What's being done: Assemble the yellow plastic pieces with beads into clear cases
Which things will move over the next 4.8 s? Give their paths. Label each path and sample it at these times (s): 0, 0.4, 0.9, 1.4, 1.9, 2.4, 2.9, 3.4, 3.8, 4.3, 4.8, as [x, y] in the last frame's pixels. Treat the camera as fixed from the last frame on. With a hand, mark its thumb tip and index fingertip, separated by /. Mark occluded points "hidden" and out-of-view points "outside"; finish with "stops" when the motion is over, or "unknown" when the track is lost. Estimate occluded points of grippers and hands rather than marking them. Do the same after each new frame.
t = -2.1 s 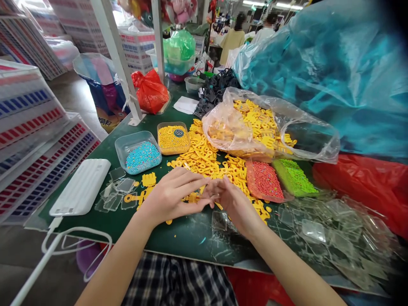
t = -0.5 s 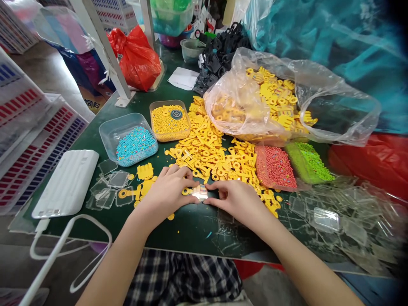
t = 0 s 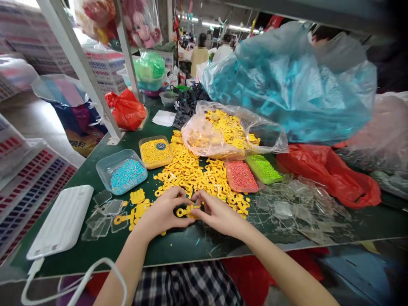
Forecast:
yellow plastic piece with ring handle: [187, 210] [233, 102] hidden hidden hidden hidden hidden hidden hidden hidden hidden
clear plastic cover: [193, 209] [237, 106] hidden hidden hidden hidden hidden hidden hidden hidden hidden
yellow plastic piece with ring handle: hidden hidden hidden hidden hidden hidden [184, 207] [187, 203] [189, 207] [184, 219] [187, 215]
left hand: [191, 219]/[192, 206] [188, 203]/[190, 191] [179, 189]/[183, 188] [197, 165]/[196, 162] [195, 161]/[193, 157] [172, 174]/[173, 169] [178, 186]/[176, 183] [183, 194]/[183, 195] [185, 201]/[179, 205] [176, 225]/[179, 220] outside
right hand: [192, 213]/[191, 205] [235, 111]/[237, 104] [199, 164]/[200, 165] [193, 161]/[194, 154] [196, 163]/[194, 153] [204, 163]/[202, 161] [190, 205]/[187, 204] [189, 213]/[190, 208] [190, 209]/[188, 205] [190, 212]/[185, 207] [190, 214]/[186, 210]

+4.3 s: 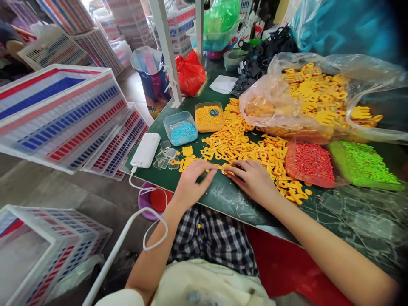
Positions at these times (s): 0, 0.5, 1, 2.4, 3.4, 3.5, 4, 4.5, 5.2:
yellow plastic piece with ring handle: [224, 170] [225, 170] [226, 170] [226, 170] [228, 163] stops
yellow plastic piece with ring handle: [169, 230] [167, 232] [179, 227] hidden hidden hidden hidden hidden hidden
left hand: [215, 174]/[217, 174] [173, 226]/[171, 222] [189, 216]/[190, 216] [220, 173]/[219, 168] [223, 160]/[220, 161] [223, 161]/[221, 161] [228, 162]/[225, 163] [182, 119]/[182, 121] [180, 126]/[179, 128]
right hand: [228, 173]/[224, 168] [228, 175]/[225, 172] [229, 175]/[225, 172] [230, 176]/[233, 173] [233, 173]/[232, 165] [232, 173]/[234, 168] [236, 170]/[236, 172] [238, 167]/[238, 170] [238, 166]/[235, 166]

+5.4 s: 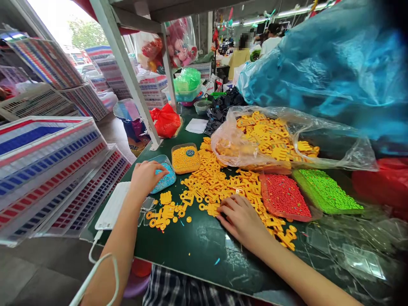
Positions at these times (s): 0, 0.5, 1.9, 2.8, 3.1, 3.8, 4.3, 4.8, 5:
left hand: [171, 172]/[169, 174] [215, 208]/[213, 208] [192, 163]/[190, 165] [215, 213]/[218, 209] [204, 179]/[201, 182] [194, 161]/[189, 161] [213, 196]/[211, 196] [213, 211]/[212, 211] [213, 211]/[213, 210]
right hand: [218, 214]/[218, 214] [213, 219]/[214, 219] [213, 218]/[216, 220] [214, 219]/[217, 220] [213, 220]/[218, 221] [243, 198]/[240, 197] [285, 203]/[290, 206] [270, 198]/[271, 200] [223, 217]/[223, 218]

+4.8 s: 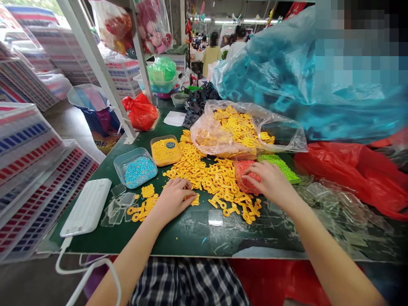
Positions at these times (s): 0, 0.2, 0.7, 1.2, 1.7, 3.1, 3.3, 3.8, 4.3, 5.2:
left hand: [196, 197]/[195, 197] [196, 197]/[196, 197] [188, 192]/[189, 191] [188, 193]/[190, 190] [203, 194]/[201, 195] [194, 195]/[192, 199] [195, 196]/[193, 201] [196, 196]/[193, 198] [191, 190]/[190, 192] [191, 194]/[192, 193]
right hand: [242, 179]/[243, 181] [205, 199]/[205, 201] [194, 201]/[194, 202] [194, 202]/[193, 200] [225, 188]/[223, 185] [278, 174]/[285, 175] [281, 176]/[285, 174] [287, 163]/[290, 165] [197, 207]/[198, 207] [193, 205]/[192, 202]

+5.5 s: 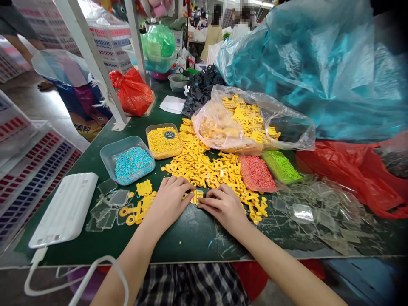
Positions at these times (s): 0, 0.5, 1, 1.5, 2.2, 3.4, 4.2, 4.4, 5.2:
clear plastic cover: hidden hidden hidden hidden hidden [210, 200] [202, 196] [199, 194] [198, 196]
left hand: [194, 193]/[195, 191] [205, 199]/[205, 196] [208, 203]/[209, 204] [209, 200]/[211, 202] [200, 204]/[202, 205] [208, 188]/[208, 197] [207, 206]/[206, 188] [202, 200]/[200, 188] [197, 203]/[199, 187]
right hand: [198, 205]/[197, 201] [206, 196]/[204, 202] [207, 202]/[202, 207] [213, 199]/[205, 207] [295, 160]/[295, 169] [212, 188]/[216, 201] [206, 198]/[206, 202] [212, 191]/[208, 188] [205, 204]/[204, 190]

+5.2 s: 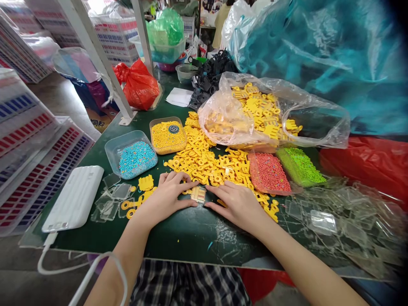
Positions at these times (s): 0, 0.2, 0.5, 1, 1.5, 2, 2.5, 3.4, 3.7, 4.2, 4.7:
yellow plastic piece with ring handle: [196, 194] [195, 194] [195, 195] [199, 196] [203, 207] hidden hidden hidden hidden hidden hidden
clear plastic cover: [199, 195] [199, 195] [198, 196] [200, 196] [209, 208] hidden hidden hidden hidden hidden hidden
yellow plastic piece with ring handle: hidden hidden hidden hidden hidden hidden hidden hidden [220, 162] [205, 201] [209, 198]
left hand: [197, 202]/[201, 185] [195, 200]/[198, 186] [195, 200]/[197, 189] [193, 203]/[191, 198] [206, 224]/[206, 202] [196, 181]/[201, 167] [181, 169]/[187, 165] [183, 172]/[185, 163] [183, 170]/[184, 163] [187, 167]/[185, 169] [196, 176]/[193, 176]
right hand: [205, 204]/[206, 189] [203, 204]/[205, 189] [204, 203]/[203, 190] [202, 202]/[204, 200] [199, 204]/[208, 209] [262, 96]/[266, 101] [210, 149]/[201, 145] [192, 137]/[189, 134] [205, 162]/[202, 160] [196, 214]/[197, 192] [209, 193]/[210, 178]

